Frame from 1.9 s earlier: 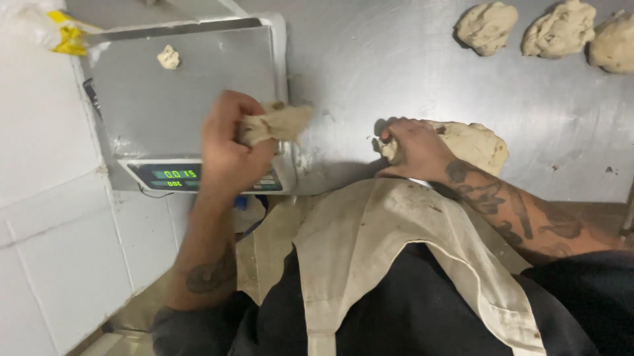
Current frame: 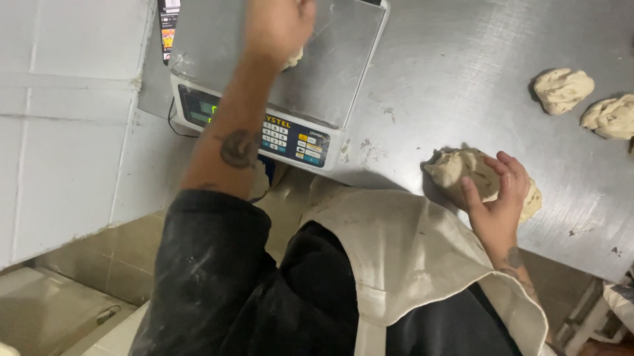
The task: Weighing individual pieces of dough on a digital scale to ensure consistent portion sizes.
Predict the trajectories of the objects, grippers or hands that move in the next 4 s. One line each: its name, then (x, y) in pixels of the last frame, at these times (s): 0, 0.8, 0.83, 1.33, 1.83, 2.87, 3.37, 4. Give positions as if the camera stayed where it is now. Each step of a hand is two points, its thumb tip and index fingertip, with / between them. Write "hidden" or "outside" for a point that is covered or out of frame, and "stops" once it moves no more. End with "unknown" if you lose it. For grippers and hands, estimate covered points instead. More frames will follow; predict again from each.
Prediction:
speckled dough portion: (292, 56) (284, 44) (283, 43) (281, 42) (254, 44) (273, 35) (284, 30) (284, 30)
left hand: (326, 4)/(315, 5) (278, 72)/(264, 46) (276, 71)/(259, 43) (261, 62)/(252, 63) (222, 51)/(216, 51) unknown
right hand: (465, 178)/(485, 160) (478, 177)/(489, 159) (480, 178)/(493, 159) (486, 178)/(484, 175) (471, 181)/(466, 185) (562, 178)/(547, 179) (456, 181)/(447, 175) (496, 190)/(500, 182)

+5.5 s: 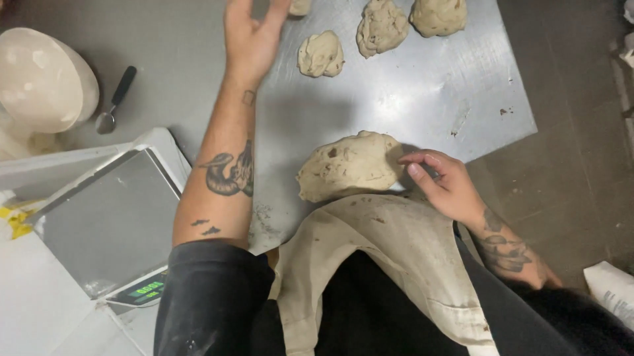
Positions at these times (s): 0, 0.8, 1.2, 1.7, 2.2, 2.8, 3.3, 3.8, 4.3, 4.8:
large speckled dough mass: (352, 166) (341, 172) (351, 165) (354, 163) (357, 159) (347, 178) (340, 182) (336, 168) (346, 163) (334, 179)
speckled dough portion: hidden hidden hidden hidden (311, 157) (313, 173) (277, 187) (260, 201) (131, 244) (99, 231)
left hand: outside (310, 185)/(300, 168) (299, 182)/(295, 161) (342, 187)/(320, 161) (328, 174)/(284, 138) (309, 194)/(304, 167) (282, 175)/(264, 180) (267, 194)/(247, 194) (106, 253)/(101, 264) (251, 208)/(249, 198)
right hand: (413, 165)/(405, 159) (364, 165)/(360, 150) (324, 183)/(317, 177) (346, 203)/(333, 148) (312, 193)/(308, 152) (319, 219)/(300, 195) (291, 222)/(265, 173) (273, 228)/(272, 202) (287, 182)/(302, 158) (313, 154)/(305, 131)

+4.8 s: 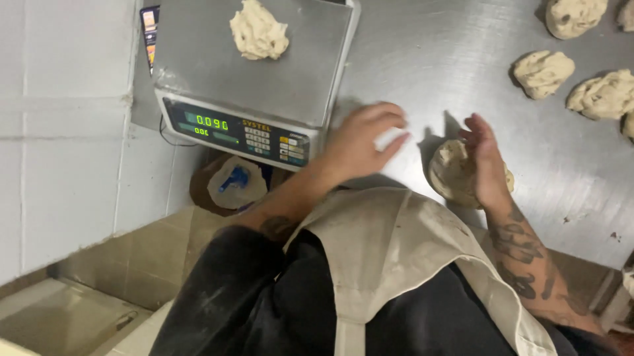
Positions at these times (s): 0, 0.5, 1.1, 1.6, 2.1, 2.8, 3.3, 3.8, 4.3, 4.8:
speckled dough portion: (259, 31) (259, 31) (259, 31) (259, 31) (259, 35) (267, 46) (267, 46) (268, 37) (257, 38) (257, 44)
left hand: (407, 135)/(409, 126) (477, 137)/(470, 137) (481, 126)/(460, 125) (425, 84)/(408, 55) (225, 18)/(254, 46) (258, 28)/(269, 27) (454, 163)/(454, 152) (285, 60)/(271, 32) (275, 68)/(262, 73) (366, 155)/(361, 129)
right hand: (491, 139)/(470, 118) (532, 139)/(494, 116) (427, 160)/(448, 135) (464, 169)/(453, 174) (443, 161)/(440, 160) (456, 154)/(451, 144) (476, 153)/(486, 127) (473, 155)/(462, 134) (466, 159)/(456, 140) (386, 150)/(365, 129)

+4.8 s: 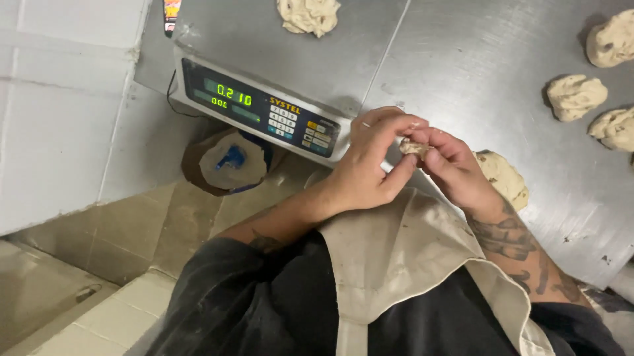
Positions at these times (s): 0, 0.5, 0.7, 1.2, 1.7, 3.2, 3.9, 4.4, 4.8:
large speckled dough mass: (497, 180) (497, 180) (497, 180) (497, 180) (497, 180) (497, 180) (497, 180) (484, 182) (509, 184)
speckled dough portion: (308, 15) (308, 15) (308, 15) (308, 15) (308, 15) (447, 92) hidden hidden (558, 21)
left hand: (419, 156)/(425, 128) (375, 158)/(373, 144) (359, 147)/(369, 139) (316, 124)/(311, 125) (347, 153)/(342, 122) (401, 46)/(441, 55) (484, 153)/(493, 140) (455, 193)/(476, 172) (501, 195)/(531, 140)
right hand: (433, 152)/(407, 127) (383, 157)/(383, 136) (376, 149)/(354, 127) (393, 176)/(354, 172) (343, 155)/(333, 144) (539, 201)/(523, 177) (556, 212)/(545, 199) (465, 209)/(508, 162) (443, 176)/(463, 151)

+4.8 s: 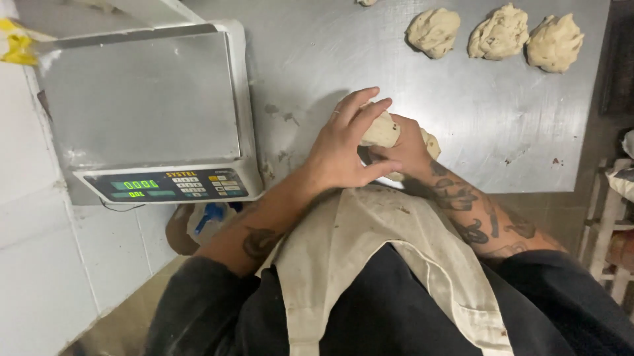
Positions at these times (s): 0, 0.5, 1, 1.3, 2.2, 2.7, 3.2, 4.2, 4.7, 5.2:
large speckled dough mass: (408, 145) (391, 145) (376, 140) (348, 152) (344, 140) (360, 145) (355, 153) (367, 153) (367, 152) (367, 127)
speckled dough portion: (379, 130) (377, 134) (326, 127) (220, 79) (164, 122) (164, 122) (164, 122) (164, 122) (164, 122) (153, 120)
left hand: (399, 163)/(391, 104) (388, 124)/(373, 122) (330, 86)/(309, 92) (237, 68)/(214, 71) (363, 133)/(351, 103) (370, 122)/(360, 98) (361, 104)/(342, 118) (142, 69)/(140, 67) (354, 136)/(358, 131) (210, 115)/(211, 107)
right hand: (360, 160)/(369, 128) (355, 158)/(343, 79) (334, 161)/(337, 155) (347, 176)/(350, 168) (326, 146)/(339, 122) (393, 96)/(396, 66) (338, 153)/(341, 90) (376, 135)/(384, 145) (369, 139)/(369, 118) (368, 134)/(372, 107)

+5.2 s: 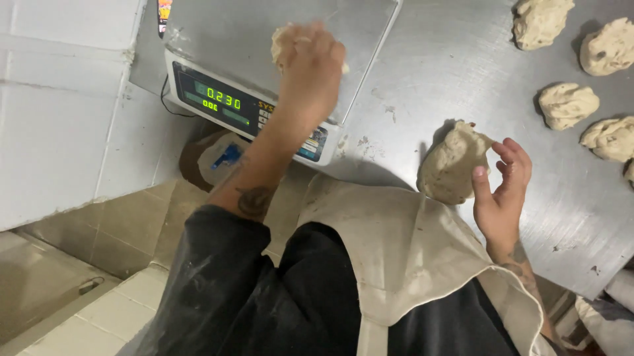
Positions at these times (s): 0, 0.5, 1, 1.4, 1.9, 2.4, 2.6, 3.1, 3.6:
speckled dough portion: (292, 49) (300, 51) (300, 51) (300, 51) (300, 51) (305, 40) (297, 55) (473, 41) (506, 65)
left hand: (333, 73)/(338, 66) (387, 150)/(374, 144) (317, 137)/(288, 152) (327, 165)/(310, 151) (431, 217)/(445, 134) (353, 69)/(360, 52) (314, 59)/(307, 44) outside (481, 148)/(490, 119)
right hand: (478, 168)/(492, 146) (383, 165)/(390, 100) (340, 188)/(339, 178) (377, 96)/(390, 31) (401, 175)/(393, 171) (462, 176)/(460, 166) (485, 174)/(490, 162) (506, 175)/(504, 169) (499, 203)/(502, 193)

